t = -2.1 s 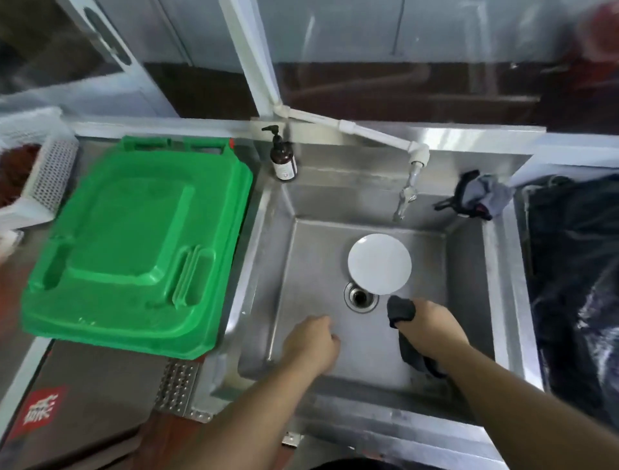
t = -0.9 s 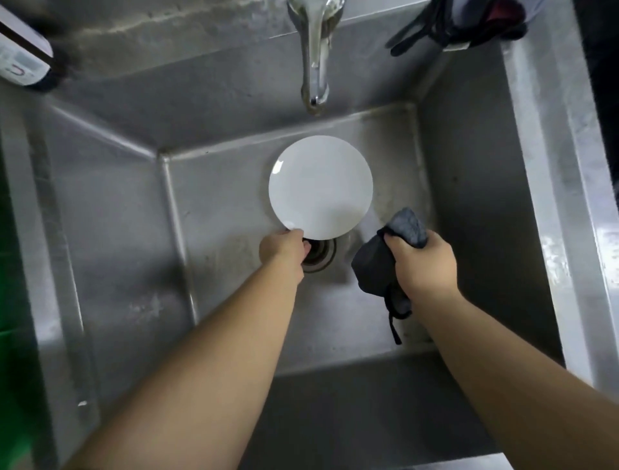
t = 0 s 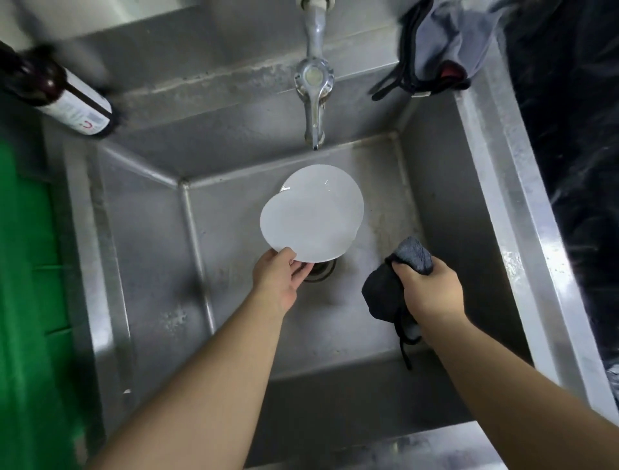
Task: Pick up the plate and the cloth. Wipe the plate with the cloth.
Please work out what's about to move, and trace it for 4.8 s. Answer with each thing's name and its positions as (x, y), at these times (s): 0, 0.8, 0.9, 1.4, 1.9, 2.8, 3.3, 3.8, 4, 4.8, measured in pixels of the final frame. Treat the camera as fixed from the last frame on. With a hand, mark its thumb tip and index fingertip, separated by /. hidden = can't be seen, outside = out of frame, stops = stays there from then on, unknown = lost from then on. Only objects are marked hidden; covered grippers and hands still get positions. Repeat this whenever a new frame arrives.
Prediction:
white round plate: (309, 225) (247, 364) (248, 392) hidden hidden hidden hidden hidden hidden hidden
dark gray cloth: (395, 286) (390, 396) (385, 453) hidden hidden hidden (572, 469) hidden (456, 440) (463, 463)
left hand: (295, 255)/(295, 241) (223, 405)/(230, 365) (212, 454)/(215, 379) unknown
right hand: (398, 259)/(403, 262) (402, 356)/(394, 323) (392, 415)/(378, 354) unknown

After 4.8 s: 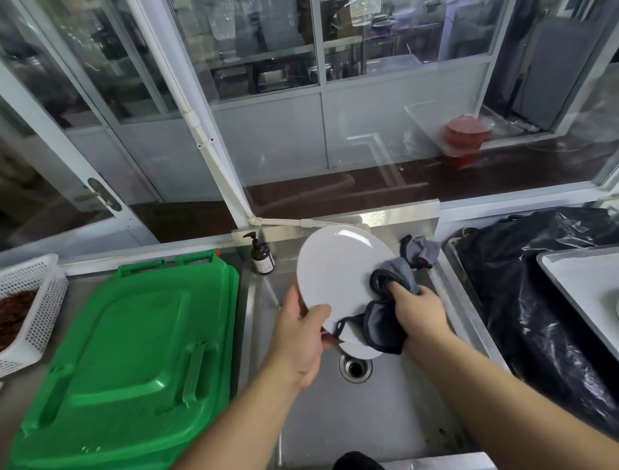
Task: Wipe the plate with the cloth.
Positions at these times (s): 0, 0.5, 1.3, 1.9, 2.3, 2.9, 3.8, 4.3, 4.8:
white round plate: (352, 286) (343, 300) (349, 293) (351, 287) (347, 286) (349, 280) (371, 299) (349, 282) (355, 282)
dark gray cloth: (389, 306) (397, 303) (397, 308) (382, 319) (397, 293) (384, 314) (355, 275) (361, 296) (375, 282)
left hand: (330, 310)/(323, 273) (311, 304)/(308, 281) (323, 303)/(318, 279) (357, 326)/(343, 293) (310, 294)/(322, 283) (342, 310)/(339, 283) (353, 316)/(359, 302) (352, 323)/(356, 292) (360, 326)/(359, 282)
right hand: (386, 282)/(389, 286) (386, 278)/(387, 275) (388, 286)/(389, 285) (375, 298)/(381, 303) (386, 273)/(386, 272) (376, 291)/(378, 296) (349, 289)/(333, 240) (361, 277)/(351, 260) (369, 241)/(356, 260)

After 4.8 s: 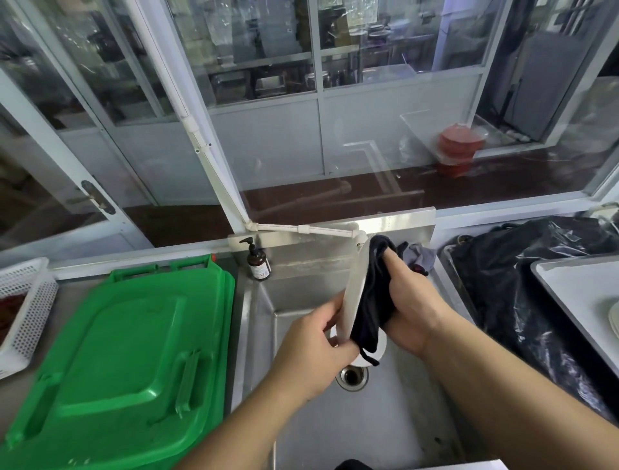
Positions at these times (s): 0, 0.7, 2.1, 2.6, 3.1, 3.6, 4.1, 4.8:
white round plate: (354, 291) (353, 296) (340, 290) (346, 295) (348, 297) (335, 281) (340, 311) (344, 299)
dark gray cloth: (374, 291) (401, 330) (393, 330) (413, 324) (410, 334) (384, 328) (420, 331) (415, 335)
left hand: (360, 335)/(359, 291) (331, 300)/(320, 275) (322, 313)/(316, 292) (299, 296)/(308, 272) (318, 318)/(318, 293) (321, 304)/(322, 279) (285, 301)/(300, 288) (302, 306)/(315, 295)
right hand: (369, 250)/(355, 269) (386, 282)/(374, 281) (380, 281)/(361, 290) (391, 269)/(369, 281) (396, 279)/(370, 289) (373, 277)/(354, 290) (388, 286)/(369, 298) (393, 280)/(370, 293)

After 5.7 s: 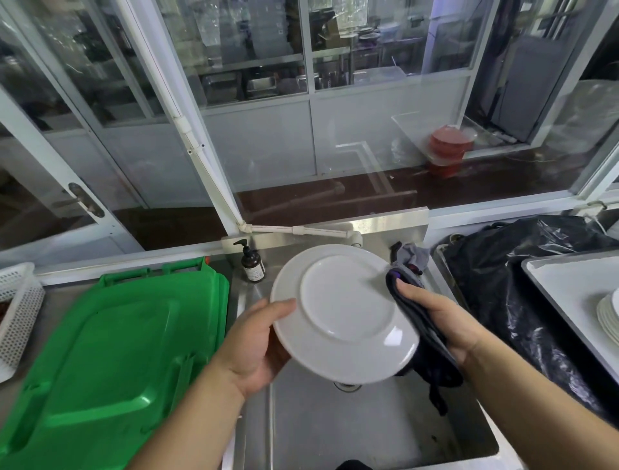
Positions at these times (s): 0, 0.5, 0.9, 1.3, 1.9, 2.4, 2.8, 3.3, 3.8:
white round plate: (344, 313) (335, 292) (346, 306) (341, 294) (339, 281) (336, 289) (332, 275) (344, 283) (356, 292)
dark gray cloth: (427, 337) (388, 341) (426, 328) (396, 341) (399, 320) (410, 325) (381, 318) (345, 278) (373, 263)
left hand: (302, 304)/(307, 292) (327, 318)/(323, 297) (298, 304)/(306, 294) (335, 322)/(338, 308) (316, 305)/(319, 282) (298, 300)/(305, 280) (324, 305)/(323, 282) (347, 309)/(350, 291) (353, 329)/(359, 314)
right hand: (389, 287)/(369, 298) (375, 285)/(354, 296) (393, 274)/(370, 288) (384, 282)/(352, 300) (391, 259)/(360, 274) (386, 266)/(362, 278) (372, 270)/(366, 286) (322, 305)/(322, 258) (359, 232)/(350, 226)

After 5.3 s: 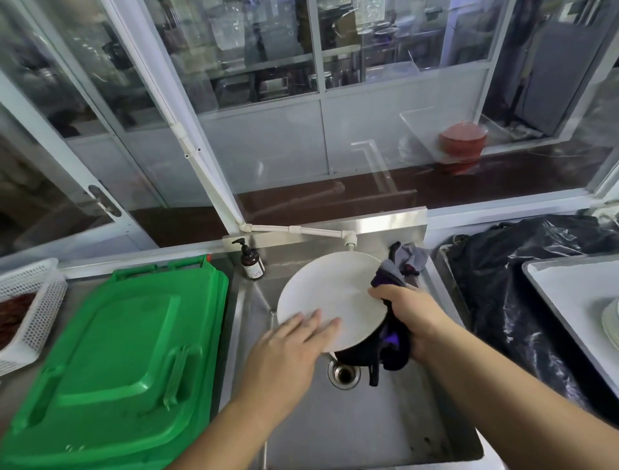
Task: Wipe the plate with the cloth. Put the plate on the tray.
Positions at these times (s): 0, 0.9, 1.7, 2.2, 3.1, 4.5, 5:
white round plate: (336, 301) (430, 363) outside outside outside outside outside
dark gray cloth: (390, 329) (502, 464) outside hidden outside outside outside
left hand: (308, 353)/(338, 316) (363, 336)/(380, 334) outside outside outside outside outside
right hand: (369, 296)/(367, 288) (484, 399)/(488, 386) outside unknown

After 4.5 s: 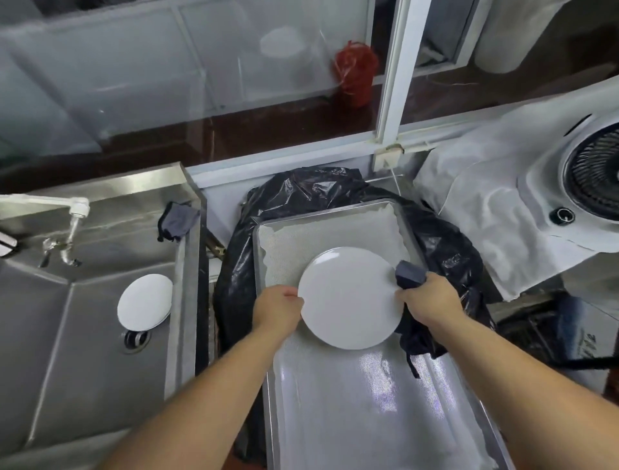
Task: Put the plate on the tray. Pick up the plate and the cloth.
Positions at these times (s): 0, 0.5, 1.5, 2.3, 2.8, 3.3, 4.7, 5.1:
white round plate: (350, 298) (344, 295) (341, 285) (341, 285) (341, 285) hidden hidden hidden
dark gray cloth: (414, 312) (402, 303) (432, 305) (258, 433) outside outside (45, 380) (113, 344)
left hand: (296, 307)/(305, 304) (294, 295)/(304, 292) (293, 308)/(300, 309) outside outside outside outside (52, 356)/(65, 351)
right hand: (402, 294)/(408, 287) (395, 286)/(397, 278) (421, 286)/(431, 287) (263, 446)/(265, 428) outside outside (41, 388)/(55, 382) (108, 348)/(118, 347)

